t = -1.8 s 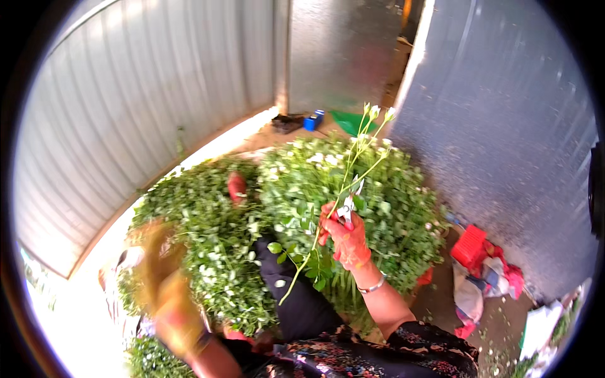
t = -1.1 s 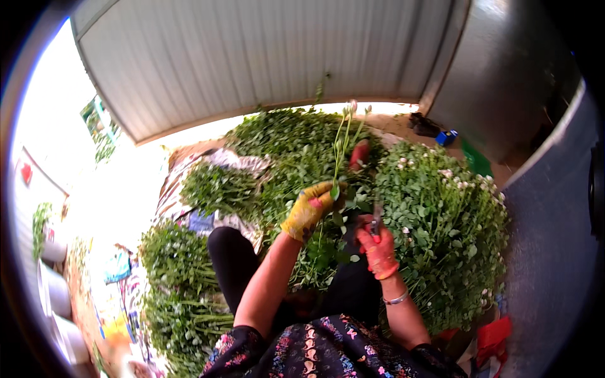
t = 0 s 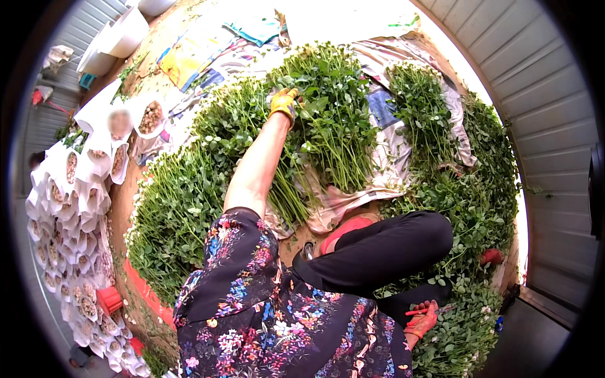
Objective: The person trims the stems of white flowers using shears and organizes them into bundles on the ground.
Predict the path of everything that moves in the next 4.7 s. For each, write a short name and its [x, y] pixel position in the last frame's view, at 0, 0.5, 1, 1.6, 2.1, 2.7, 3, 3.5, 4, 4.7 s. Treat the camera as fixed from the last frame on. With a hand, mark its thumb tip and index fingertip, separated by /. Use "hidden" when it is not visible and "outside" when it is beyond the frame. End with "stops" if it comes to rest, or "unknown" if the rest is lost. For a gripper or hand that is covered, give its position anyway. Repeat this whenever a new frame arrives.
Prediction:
red-handled shears: [427, 310] [428, 310] [421, 312] outside outside outside outside [481, 376] [498, 347] [493, 337]
branched white flower stem: hidden hidden hidden hidden outside outside outside [526, 324] [517, 304] [507, 298]
left hand: [296, 90]/[290, 88] [334, 98]/[315, 78] [327, 111]/[329, 96] [323, 101]/[324, 86] [377, 86]/[383, 68] [465, 347]/[480, 345] outside [516, 331]/[525, 328] [509, 310]/[517, 308] [496, 303]/[505, 303]
right hand: [433, 303]/[434, 299] [432, 303]/[433, 300] [427, 308]/[429, 303] outside [417, 376]/outside outside outside outside/[487, 360] [494, 355]/[495, 333] [490, 342]/[488, 325]

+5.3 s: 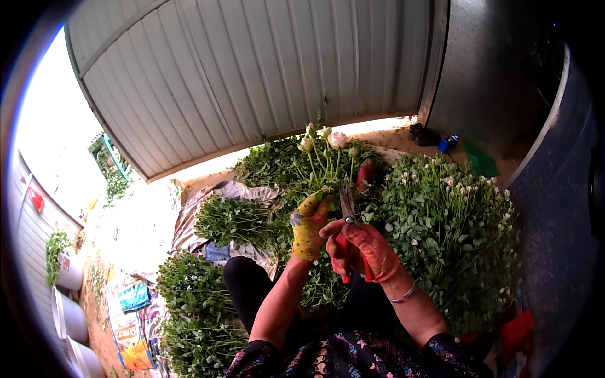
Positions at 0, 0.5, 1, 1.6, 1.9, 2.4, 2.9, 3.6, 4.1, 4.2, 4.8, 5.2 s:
red-handled shears: [349, 218] [339, 217] [330, 223] [352, 214] [344, 192] [337, 200] [328, 247] [290, 242] [295, 248] [302, 251] [321, 277] [329, 267]
branched white flower stem: [326, 191] [327, 192] [328, 195] [288, 192] [303, 200] [308, 207] [218, 213] [221, 228] [221, 234] [219, 234] [236, 239] [221, 248]
left hand: [328, 204]/[328, 193] [330, 209]/[331, 195] [326, 210]/[332, 197] [290, 193]/[295, 187] [300, 208]/[309, 203] [303, 210]/[311, 205] [209, 207]/[213, 204] [248, 242]/[254, 239] [235, 241]/[236, 239] [233, 240]/[234, 237] [244, 243]/[241, 243] [228, 249]/[231, 252]
right hand: [353, 225]/[326, 235] [343, 220]/[319, 235] [334, 226]/[312, 236] [342, 224]/[341, 216] [342, 198]/[345, 187] [336, 202]/[336, 193] [324, 257]/[319, 253] [285, 252]/[283, 250] [297, 261]/[294, 261] [305, 270]/[303, 267] [313, 285]/[314, 282] [321, 276]/[319, 272]

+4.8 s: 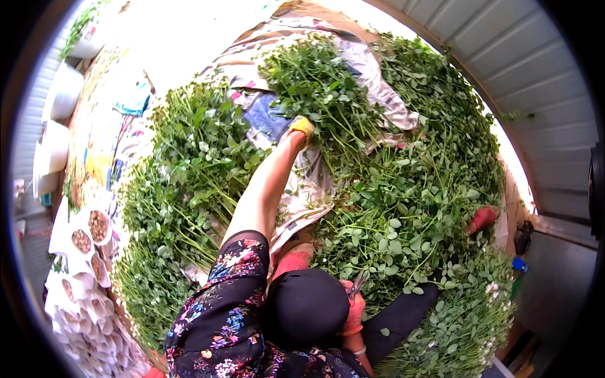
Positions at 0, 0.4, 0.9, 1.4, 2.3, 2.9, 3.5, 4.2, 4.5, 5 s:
red-handled shears: [354, 291] [372, 293] [376, 299] [370, 295] [359, 288] [409, 333] [426, 354] outside outside outside
branched white flower stem: [302, 112] [276, 111] [238, 145] [229, 144] [241, 133] hidden hidden hidden hidden hidden
short white flower stem: hidden hidden hidden hidden hidden hidden hidden outside [412, 370] [415, 370]
left hand: [308, 125]/[304, 120] [284, 120]/[283, 124] [253, 150]/[247, 146] [250, 143]/[251, 129] [250, 150]/[257, 143] [233, 147]/[237, 140] [304, 144]/[322, 128] [423, 375]/[440, 369] [406, 367]/[412, 366] [412, 369]/[416, 366]
right hand: [340, 291]/[342, 282] [357, 296]/[359, 285] [357, 306]/[359, 295] [343, 305]/[351, 294] [344, 296]/[342, 288] [398, 331]/[402, 324] [421, 355]/[430, 356] outside outside outside/[354, 371]

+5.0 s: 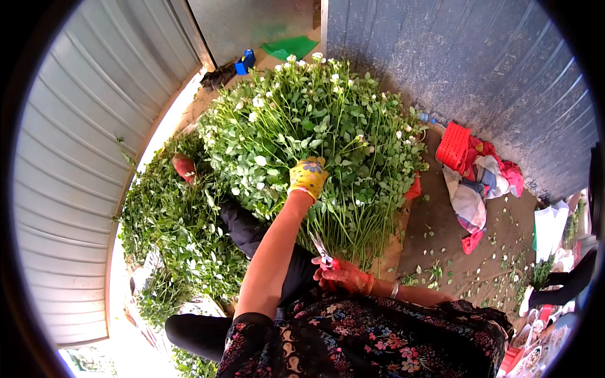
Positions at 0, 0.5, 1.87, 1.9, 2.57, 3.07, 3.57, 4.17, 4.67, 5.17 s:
red-handled shears: [326, 260] [342, 226] [282, 231] [276, 234] [264, 240] [328, 157] [337, 171] [326, 180] [300, 180] [230, 196]
short white flower stem: [326, 165] [299, 154] [150, 305] [151, 305] hidden hidden hidden hidden hidden hidden
long leafy stem with white blooms: hidden hidden hidden hidden hidden [316, 157] [319, 161] [283, 152] [224, 152] [163, 188]
left hand: [323, 173]/[321, 167] [298, 165]/[294, 159] [144, 304]/[145, 304] [145, 304]/[146, 306] [152, 320]/[147, 318] [166, 286]/[160, 278] [234, 248]/[230, 236] [268, 168]/[275, 143] [222, 160]/[217, 146] [177, 192]/[167, 177]
right hand: [326, 272]/[315, 262] [336, 242]/[326, 226] [284, 238]/[283, 245] [279, 240]/[278, 248] [262, 255]/[262, 248] [321, 167]/[325, 155] [332, 174]/[333, 157] [311, 209]/[305, 180] [301, 192]/[297, 174] [239, 203]/[234, 191]

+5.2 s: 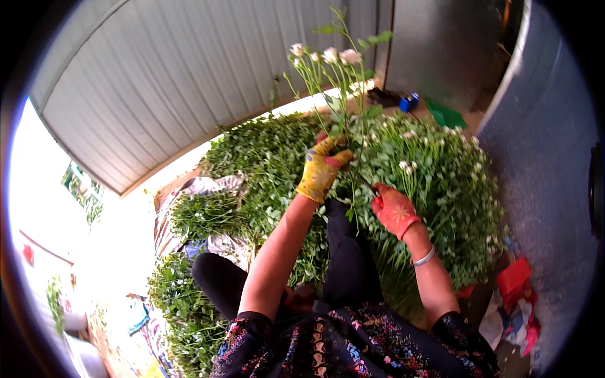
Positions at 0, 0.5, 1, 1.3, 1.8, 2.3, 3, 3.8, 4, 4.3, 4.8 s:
red-handled shears: [372, 189] [314, 168] [261, 180] [258, 181] [262, 195] [264, 194] [264, 192] [260, 190] [252, 200] stops
long leafy stem with white blooms: [340, 142] [243, 152] [241, 189] [245, 192] [246, 194] [250, 199] [256, 199] stops
left hand: [349, 154]/[348, 138] [251, 161]/[251, 151] [244, 197]/[245, 188] [249, 202]/[249, 193] [250, 204]/[250, 195] [255, 209]/[254, 202] [262, 207]/[264, 206] [256, 214]/[257, 211] [252, 215]/[247, 219] [250, 213]/[245, 219] [254, 217]/[249, 221]
right hand: [376, 199]/[377, 188] [313, 180]/[313, 172] [262, 191]/[253, 193] [259, 189]/[251, 196] [262, 202]/[253, 211] [264, 201]/[256, 211] [264, 204]/[254, 212] [264, 195]/[247, 207] [257, 205]/[240, 215] stops

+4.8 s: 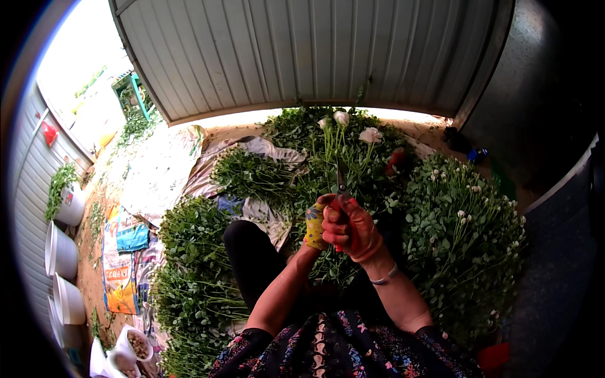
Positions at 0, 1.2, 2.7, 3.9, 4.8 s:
red-handled shears: [342, 190] [346, 195] [349, 209] [357, 214] [358, 205]
long leafy stem with white blooms: [334, 189] [338, 195] [340, 201] [339, 205] [319, 209]
left hand: [323, 203]/[317, 204] [335, 208]/[341, 206] [343, 214]/[343, 209] [338, 217]/[340, 211] [322, 216]/[325, 211]
right hand: [346, 196]/[323, 202] [353, 200]/[326, 206] [346, 216]/[336, 219] [355, 223]/[338, 225] [351, 215]/[343, 209]

